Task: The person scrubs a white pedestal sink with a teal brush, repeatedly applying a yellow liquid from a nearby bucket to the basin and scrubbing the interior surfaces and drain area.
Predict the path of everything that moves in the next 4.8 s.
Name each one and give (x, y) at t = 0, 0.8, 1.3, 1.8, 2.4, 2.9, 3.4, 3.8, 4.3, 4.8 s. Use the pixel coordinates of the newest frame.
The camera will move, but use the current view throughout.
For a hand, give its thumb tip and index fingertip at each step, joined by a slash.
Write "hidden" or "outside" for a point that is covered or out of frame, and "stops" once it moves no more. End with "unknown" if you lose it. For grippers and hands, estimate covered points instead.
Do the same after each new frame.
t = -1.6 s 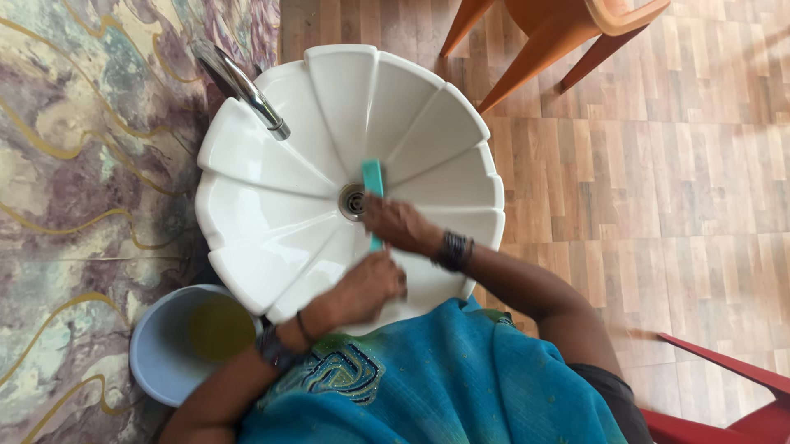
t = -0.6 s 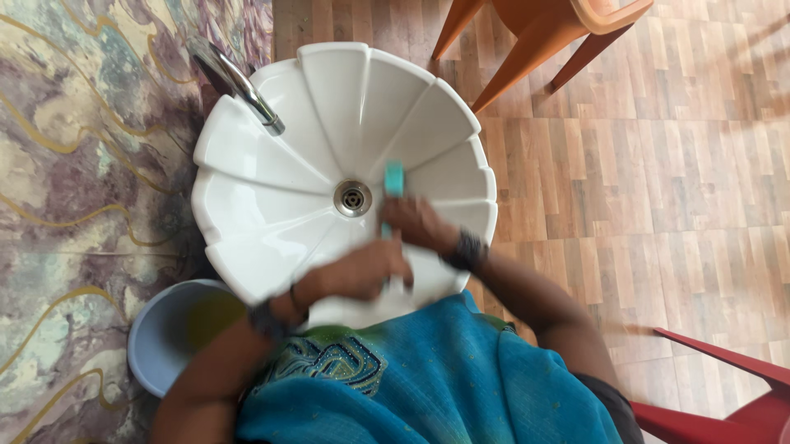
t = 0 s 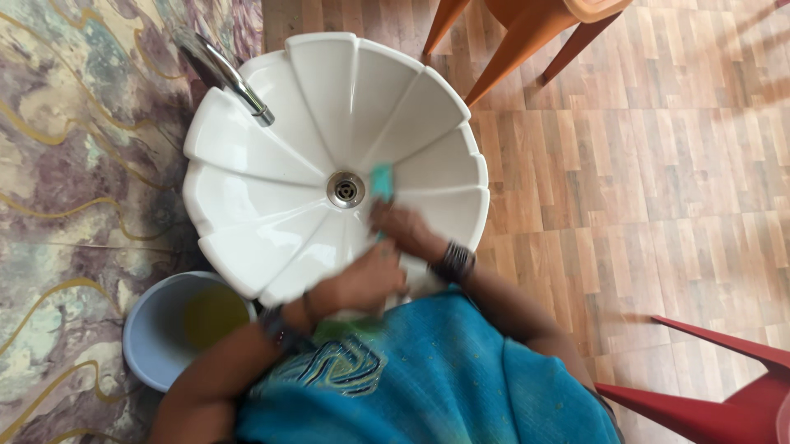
teal scrub brush: (380, 217) (397, 248) (368, 210) (371, 225) (347, 222) (358, 244) (383, 278) (370, 231) (371, 213) (389, 225)
left hand: (385, 287)/(400, 293) (415, 301)/(431, 300) (398, 214)/(399, 224) (410, 233)/(407, 233) (401, 240)/(401, 234) (402, 271)/(404, 266) (434, 324)/(436, 318) (420, 262)/(417, 257) (421, 235)/(419, 233) (444, 264)/(439, 258)
right hand: (382, 228)/(377, 219) (396, 250)/(397, 246) (377, 226)/(378, 216) (365, 250)/(362, 230) (334, 261)/(325, 234) (356, 286)/(347, 260) (367, 320)/(355, 295) (359, 288)/(349, 264) (361, 251)/(350, 232) (374, 266)/(363, 249)

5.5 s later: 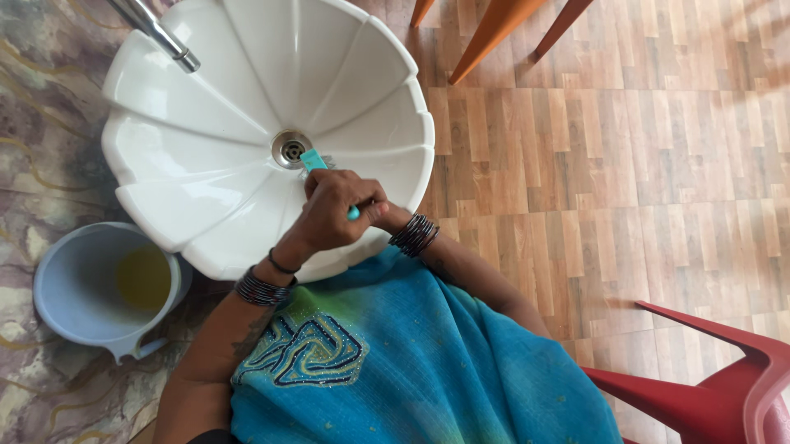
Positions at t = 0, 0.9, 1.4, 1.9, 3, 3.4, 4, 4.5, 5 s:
teal scrub brush: (331, 183) (359, 261) (325, 209) (312, 172) (318, 202) (304, 275) (349, 270) (344, 213) (333, 187)
left hand: (387, 215)/(385, 211) (401, 314)/(398, 316) (377, 238)/(376, 232) (367, 208)/(362, 206) (370, 249)/(367, 247) (362, 340)/(360, 335) (375, 349)/(375, 351) (385, 245)/(383, 243) (383, 229)/(382, 230)
right hand: (322, 220)/(313, 205) (342, 293)/(333, 282) (324, 248)/(315, 241) (306, 206)/(301, 203) (307, 244)/(306, 235) (310, 267)/(308, 260) (345, 294)/(335, 287) (359, 243)/(341, 226) (325, 208)/(331, 207)

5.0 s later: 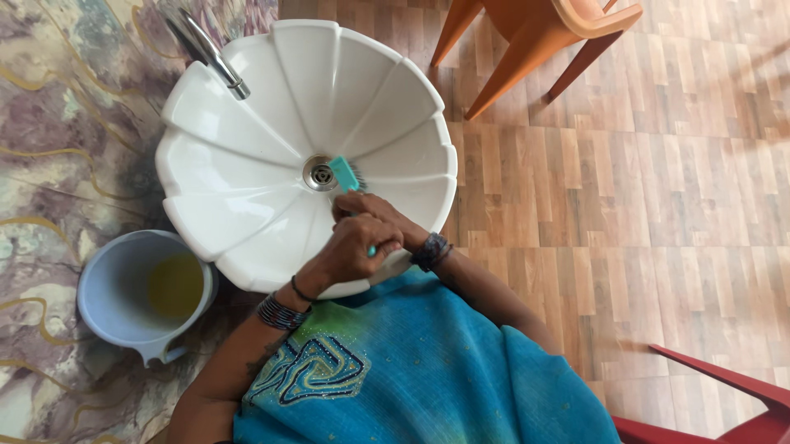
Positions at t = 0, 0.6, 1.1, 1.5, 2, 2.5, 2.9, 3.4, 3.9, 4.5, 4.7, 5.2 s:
teal scrub brush: (355, 203) (366, 200) (371, 199) (407, 199) (408, 123) (352, 142) (327, 177) (322, 112) (305, 69) (300, 78) (298, 146) (289, 124)
left hand: (400, 247)/(399, 249) (401, 253)/(402, 252) (406, 250)/(403, 251) (424, 261)/(426, 260) (408, 217)/(408, 217) (370, 209)/(373, 210) (339, 244)/(348, 246) (314, 165)/(321, 142) (303, 143)/(303, 103) (302, 145)/(301, 105) (303, 198)/(304, 162) (298, 173)/(301, 134)
right hand: (345, 223)/(351, 222) (365, 223)/(351, 214) (373, 219)/(359, 207) (391, 219)/(387, 210) (386, 168)/(389, 164) (345, 171)/(343, 168) (321, 201)/(316, 197) (307, 146)/(307, 129) (298, 109)/(295, 95) (292, 116)/(290, 108) (295, 169)/(293, 161) (284, 147)/(283, 136)

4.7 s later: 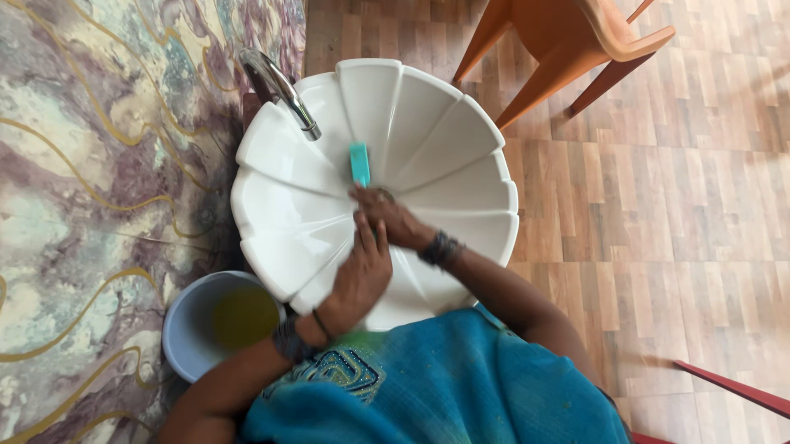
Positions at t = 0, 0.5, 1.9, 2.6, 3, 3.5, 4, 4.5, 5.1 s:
teal scrub brush: (367, 200) (363, 183) (357, 238) (365, 245) (344, 257) (318, 278) (345, 293) (395, 262) (410, 246)
left hand: (374, 249)/(376, 217) (374, 230)/(376, 194) (364, 287)/(372, 253) (351, 300)/(365, 264) (337, 307)/(347, 271) (344, 335)/(339, 295) (384, 340)/(386, 321) (438, 308)/(448, 296) (458, 276)/(462, 272)
right hand: (362, 220)/(359, 211) (356, 203)/(353, 192) (359, 261)/(356, 252) (347, 274)/(350, 262) (333, 281)/(338, 270) (319, 301)/(319, 292) (343, 312)/(334, 298) (394, 284)/(384, 267) (402, 274)/(395, 260)

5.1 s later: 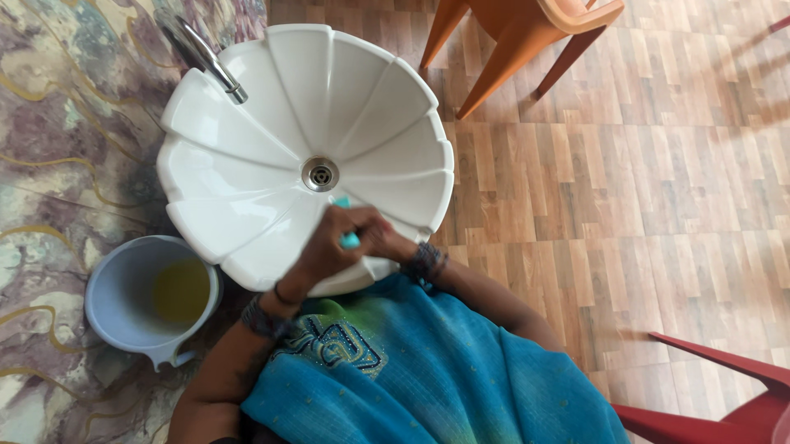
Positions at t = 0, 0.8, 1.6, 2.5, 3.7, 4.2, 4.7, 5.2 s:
teal scrub brush: (347, 222) (375, 279) (374, 219) (376, 223) (399, 182) (362, 202) (346, 187) (327, 154)
left hand: (383, 242)/(388, 239) (411, 295)/(410, 296) (405, 226)/(407, 226) (397, 234)/(402, 235) (412, 222)/(405, 220) (365, 254)/(373, 249) (359, 240)/(362, 235) (334, 200)/(339, 190)
right hand: (349, 255)/(343, 243) (371, 295)/(362, 283) (373, 245)/(363, 235) (377, 240)/(378, 228) (390, 191)/(388, 184) (363, 214)/(358, 209) (347, 195)/(339, 192) (323, 161)/(315, 156)

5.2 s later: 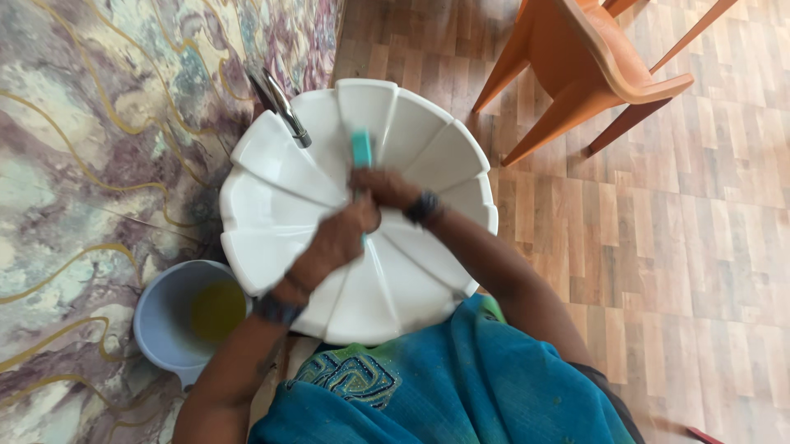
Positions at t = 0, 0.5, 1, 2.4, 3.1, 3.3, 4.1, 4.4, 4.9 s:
teal scrub brush: (364, 183) (333, 140) (321, 182) (344, 299) (384, 267) (393, 283) (401, 311) stops
light blue plastic mug (small bucket): (193, 317) (193, 317) (193, 317) (193, 317) (206, 311) (208, 305) (215, 324) (227, 295) (244, 269)
left hand: (365, 230)/(370, 220) (346, 210)/(350, 202) (337, 234)/(336, 220) (352, 356)/(350, 292) (198, 325)/(155, 320) (202, 336)/(152, 331) (163, 353)/(142, 324) (176, 306)/(147, 273) (209, 260)/(184, 224)
right hand: (358, 188)/(352, 183) (338, 167)/(331, 163) (317, 203)/(312, 193) (353, 343)/(346, 307) (374, 288)/(385, 283) (381, 293)/(392, 288) (391, 338)/(407, 335) stops

